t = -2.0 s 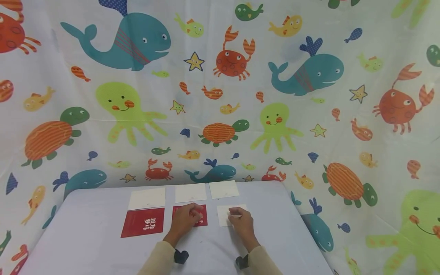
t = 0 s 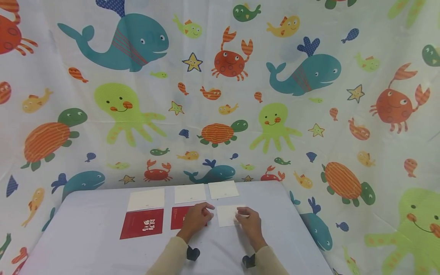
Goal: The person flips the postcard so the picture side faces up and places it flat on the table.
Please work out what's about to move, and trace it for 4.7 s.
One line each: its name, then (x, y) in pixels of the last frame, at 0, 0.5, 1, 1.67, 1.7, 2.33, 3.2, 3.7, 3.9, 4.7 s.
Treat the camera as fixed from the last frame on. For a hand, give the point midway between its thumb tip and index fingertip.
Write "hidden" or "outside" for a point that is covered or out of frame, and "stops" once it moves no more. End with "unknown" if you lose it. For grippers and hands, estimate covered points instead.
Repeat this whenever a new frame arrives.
right hand: (233, 214) (235, 215) (236, 216) (237, 216) (237, 216) (238, 216) (242, 213) stops

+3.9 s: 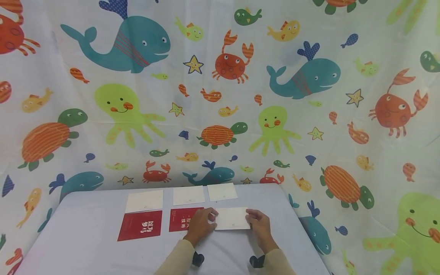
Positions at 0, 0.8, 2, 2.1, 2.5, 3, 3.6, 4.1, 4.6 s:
left hand: (214, 221) (212, 217) (212, 213) stops

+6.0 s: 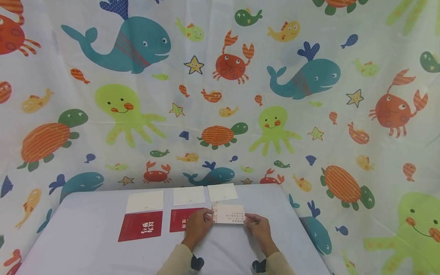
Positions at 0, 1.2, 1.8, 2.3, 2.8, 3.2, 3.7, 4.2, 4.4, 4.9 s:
left hand: (210, 218) (209, 220) (206, 218) (203, 217) (199, 218) (197, 216) (195, 214) (192, 212) (190, 211) (190, 207)
right hand: (242, 220) (243, 221) (242, 220) (242, 220) (241, 220) (240, 219) (238, 218) (234, 215) (231, 213) (227, 209)

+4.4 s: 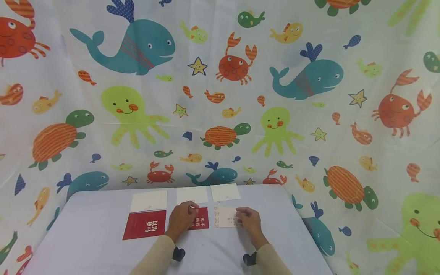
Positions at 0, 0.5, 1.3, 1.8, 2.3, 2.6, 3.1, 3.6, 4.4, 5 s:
left hand: (193, 210) (193, 207) (198, 201) (202, 198) (204, 195) (205, 194) (207, 193) (209, 196) (208, 195) (207, 190)
right hand: (234, 213) (230, 209) (229, 201) (229, 196) (231, 193) (232, 192) (233, 192) (234, 194) (235, 193) (236, 191)

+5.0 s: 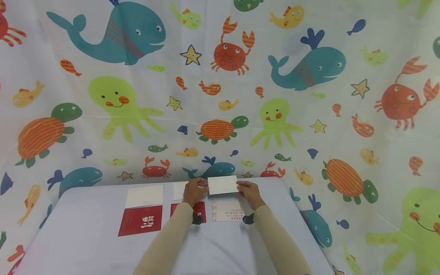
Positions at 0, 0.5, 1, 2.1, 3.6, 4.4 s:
left hand: (204, 185) (204, 182) (204, 180) (205, 186) (205, 191) (193, 188)
right hand: (234, 185) (234, 184) (235, 183) (235, 185) (234, 189) (222, 187)

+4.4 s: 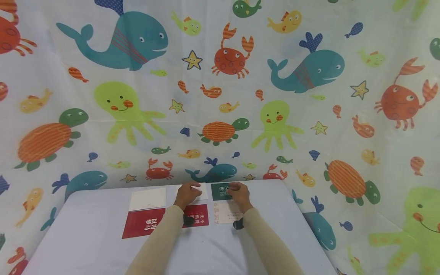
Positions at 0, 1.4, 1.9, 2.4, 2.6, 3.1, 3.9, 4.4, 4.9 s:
left hand: (196, 190) (172, 193) (173, 195) (172, 195) (172, 195) (170, 192) (169, 188) stops
right hand: (224, 189) (202, 192) (200, 194) (201, 191) (200, 191) (200, 189) stops

